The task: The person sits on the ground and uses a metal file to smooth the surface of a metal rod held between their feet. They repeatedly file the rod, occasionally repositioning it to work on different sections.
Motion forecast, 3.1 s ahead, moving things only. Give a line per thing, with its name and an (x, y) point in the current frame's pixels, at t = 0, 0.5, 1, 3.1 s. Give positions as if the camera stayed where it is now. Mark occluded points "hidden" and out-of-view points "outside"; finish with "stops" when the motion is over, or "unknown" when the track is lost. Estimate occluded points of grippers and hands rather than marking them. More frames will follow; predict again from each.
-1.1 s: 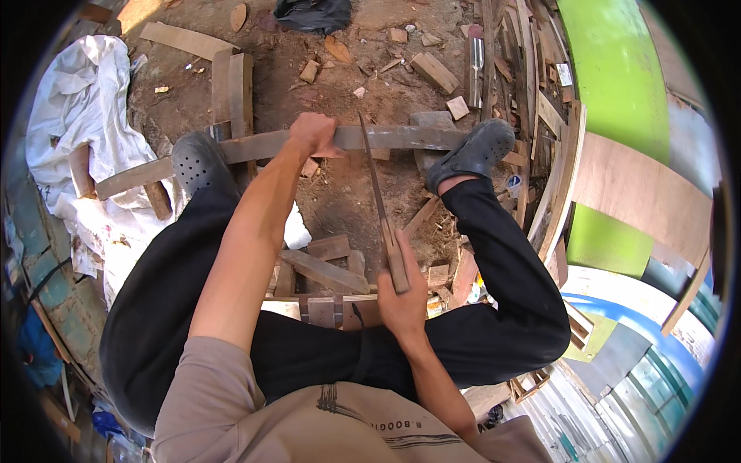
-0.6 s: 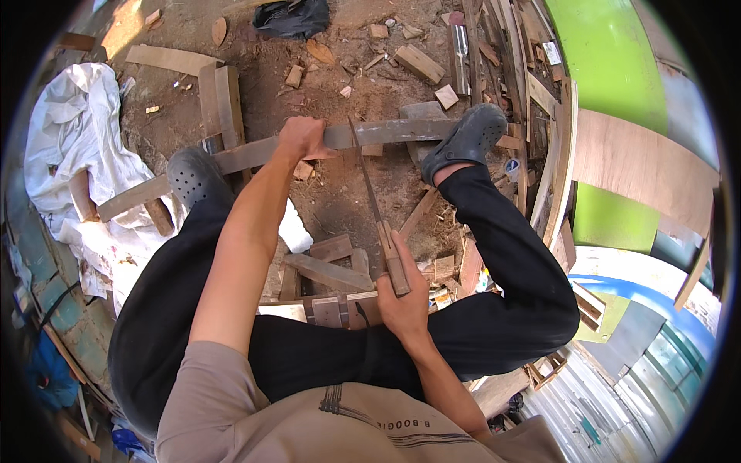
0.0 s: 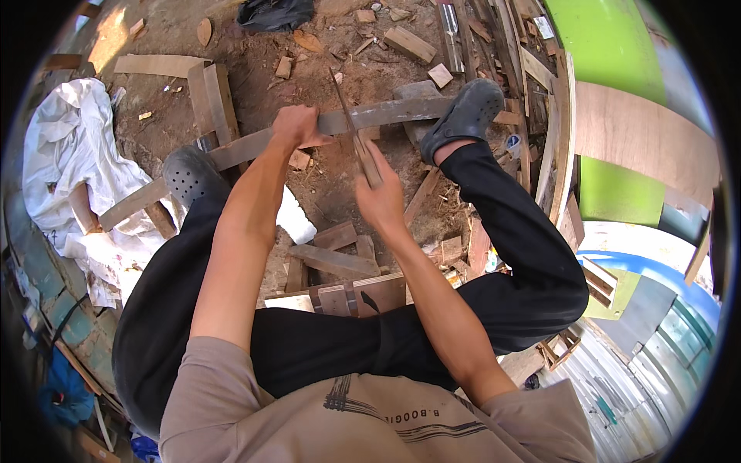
hand saw with thin metal blade and wooden handle: (352, 127) (350, 116) (347, 121) (333, 130)

